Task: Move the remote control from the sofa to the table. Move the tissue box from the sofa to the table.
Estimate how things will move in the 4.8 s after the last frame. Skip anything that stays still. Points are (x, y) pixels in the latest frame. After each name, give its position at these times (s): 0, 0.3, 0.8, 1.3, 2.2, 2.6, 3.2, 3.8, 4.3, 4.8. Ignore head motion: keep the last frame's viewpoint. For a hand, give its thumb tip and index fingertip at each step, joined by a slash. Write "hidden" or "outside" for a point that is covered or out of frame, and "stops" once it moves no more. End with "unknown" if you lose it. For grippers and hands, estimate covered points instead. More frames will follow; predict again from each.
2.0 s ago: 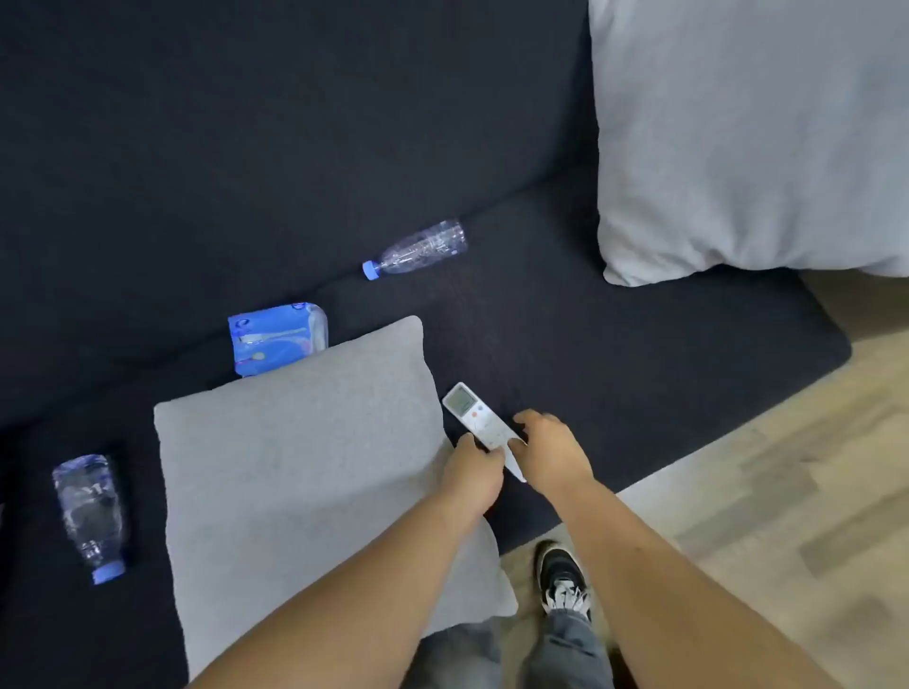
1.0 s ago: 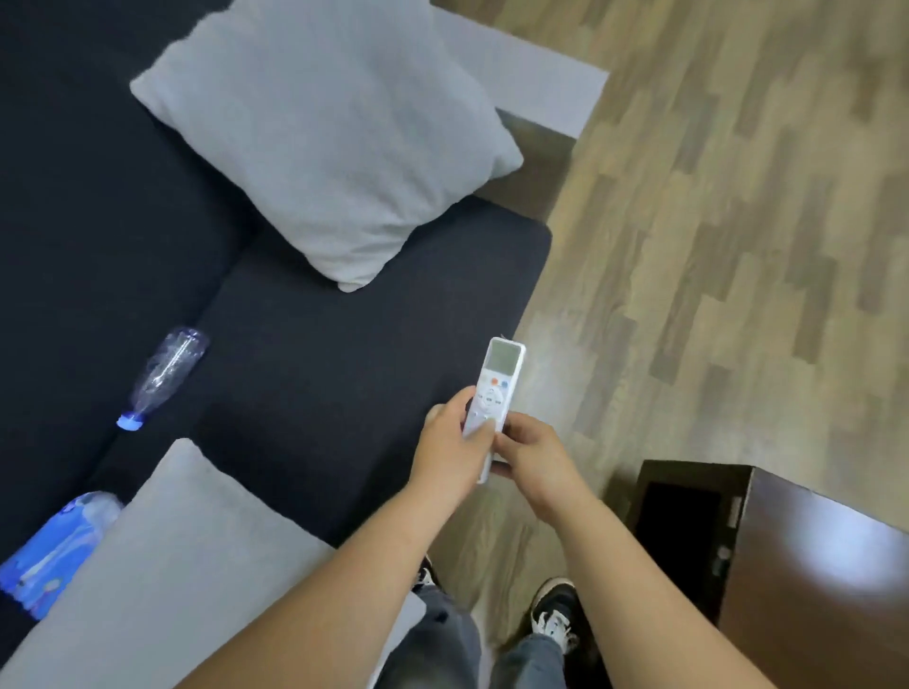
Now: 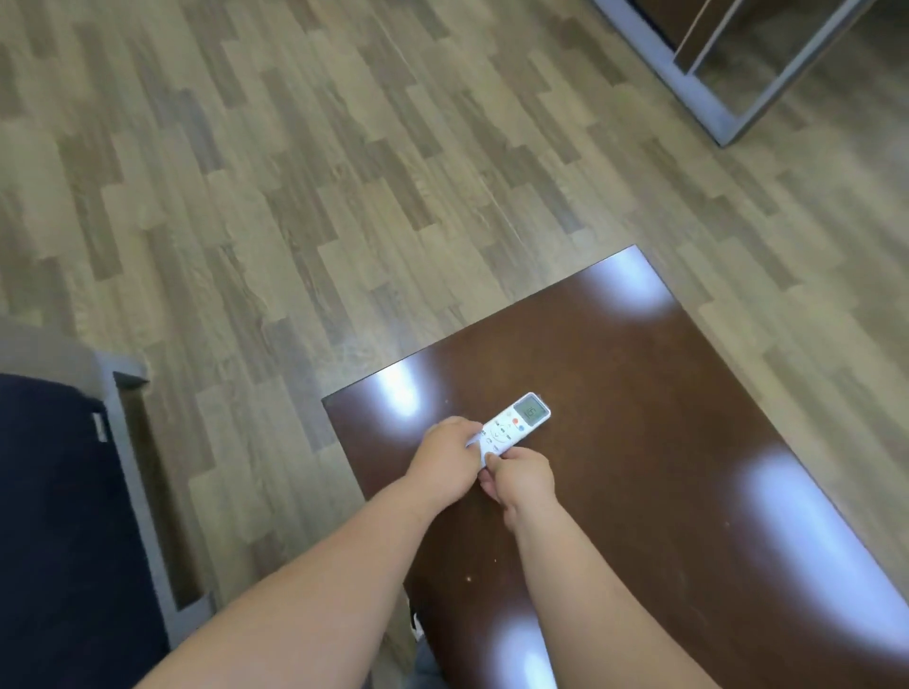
left hand: (467, 453)/(475, 464) (474, 445)/(484, 444) (449, 436)/(462, 437) (111, 509)/(126, 467) outside outside outside outside outside outside
right hand: (489, 465)/(480, 453) (488, 456)/(491, 448) (485, 450)/(485, 451) (162, 468)/(164, 463) outside outside outside outside outside outside

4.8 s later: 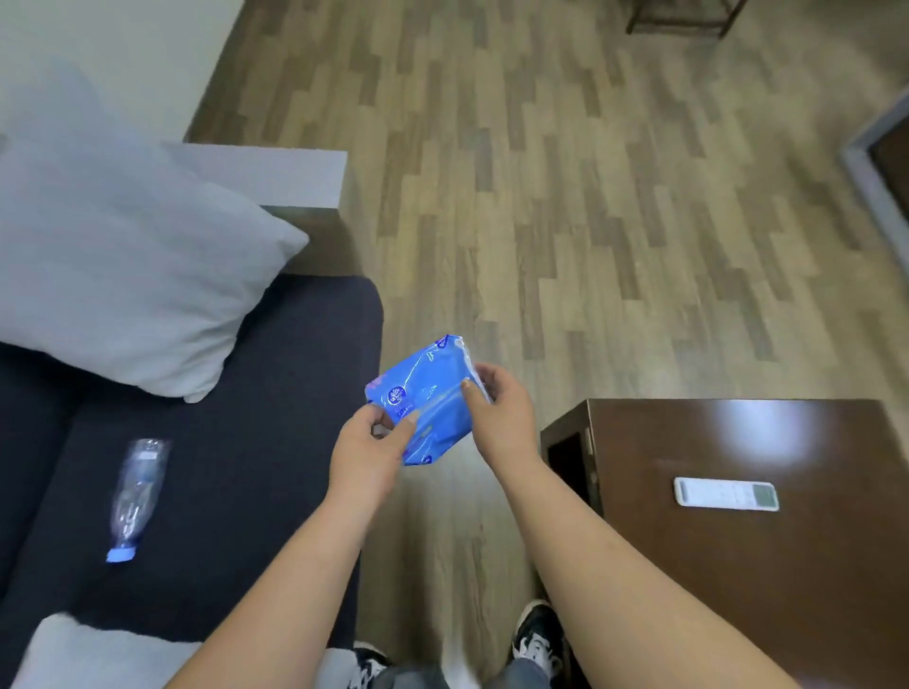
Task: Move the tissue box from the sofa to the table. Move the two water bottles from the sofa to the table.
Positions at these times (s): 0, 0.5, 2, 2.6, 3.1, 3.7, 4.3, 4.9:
blue tissue pack: (426, 398) (710, 517) (738, 545) stops
clear water bottle with blue cap: (138, 497) (138, 497) (138, 497) (114, 499) (117, 502) outside outside outside
left hand: (418, 414)/(406, 429) (700, 532)/(684, 536) (394, 422)/(392, 398) (30, 580)/(27, 568) outside outside outside outside
right hand: (469, 383)/(464, 370) (763, 527)/(754, 519) (441, 393)/(444, 374) (108, 537)/(93, 519) (92, 559)/(86, 554) outside outside outside

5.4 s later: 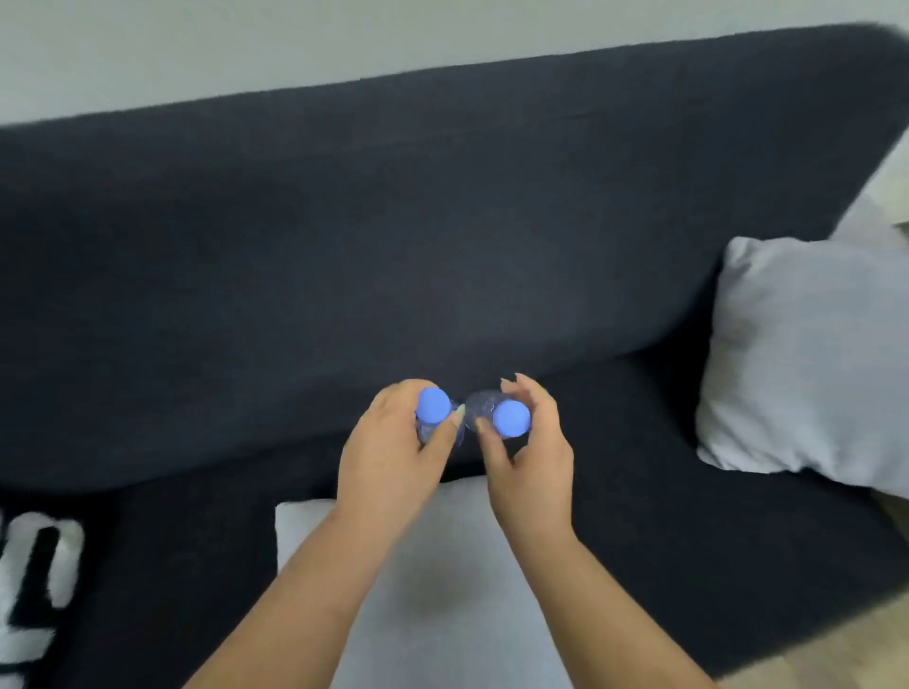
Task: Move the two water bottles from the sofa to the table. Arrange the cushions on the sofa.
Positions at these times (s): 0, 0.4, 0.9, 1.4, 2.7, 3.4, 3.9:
clear water bottle with blue cap: (496, 415) (842, 589) outside outside outside outside outside
clear water bottle with blue cap: (438, 419) (757, 530) outside outside outside outside outside
left hand: (454, 409)/(444, 413) (799, 546)/(791, 525) outside outside outside outside outside
right hand: (486, 420)/(512, 376) (801, 572)/(851, 538) outside outside outside unknown

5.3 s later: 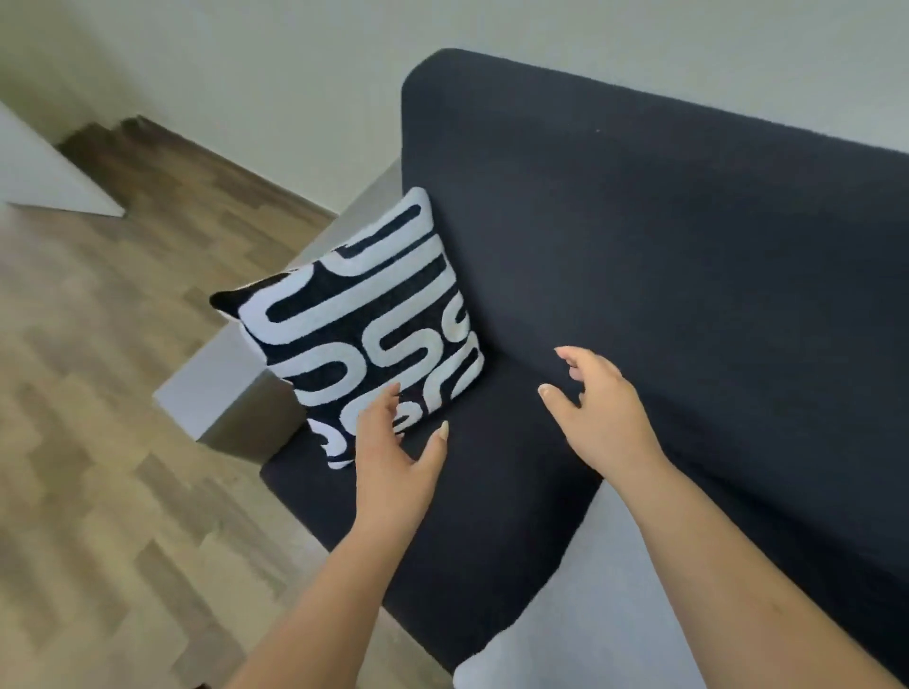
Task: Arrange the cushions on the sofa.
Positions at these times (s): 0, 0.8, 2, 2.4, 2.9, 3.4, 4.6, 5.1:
black and white patterned cushion: (362, 327) (348, 326) outside (904, 530) (896, 531) stops
flat light grey cushion: (604, 625) (604, 625) (604, 625) (604, 625) (604, 625) (608, 655) (539, 371) (495, 359)
left hand: (442, 428)/(397, 384) (332, 352)/(282, 343) (810, 489)/(783, 448) (845, 513)/(802, 488) (753, 537)/(681, 466) (623, 574)/(574, 552) (489, 290)/(462, 286) (622, 343)/(602, 373)
right hand: (547, 387)/(557, 347) (397, 319)/(438, 277) outside outside outside outside (604, 351)/(676, 347) (632, 386)/(652, 350)

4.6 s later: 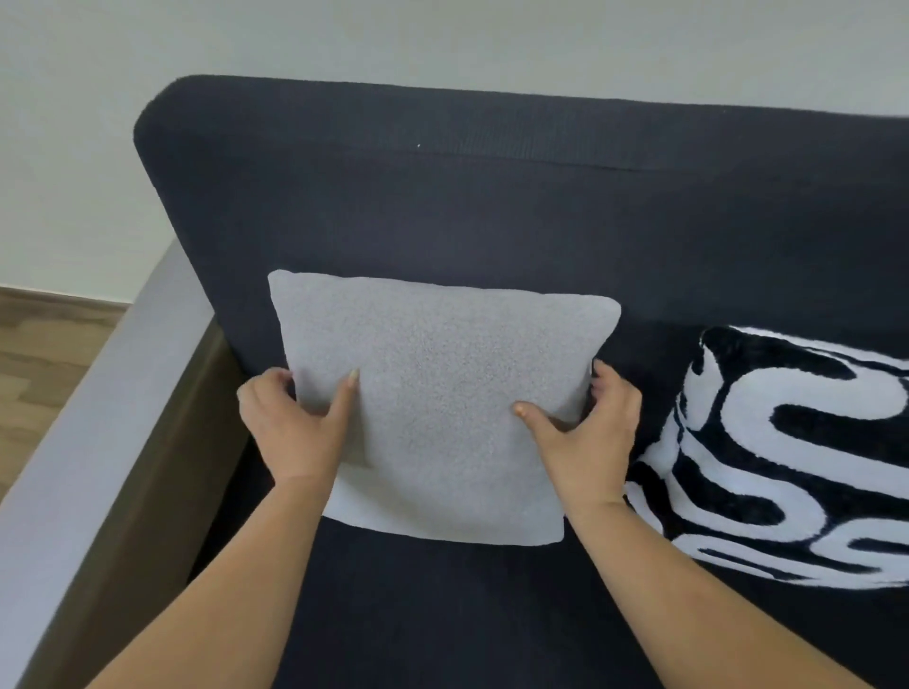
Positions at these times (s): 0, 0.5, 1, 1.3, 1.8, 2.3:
flat light grey cushion: (443, 409) (391, 412) (391, 412) hidden hidden hidden
left hand: (349, 373)/(312, 378) (534, 395)/(527, 441) outside outside outside outside
right hand: (515, 403)/(584, 365) (563, 438)/(566, 385) outside outside outside outside

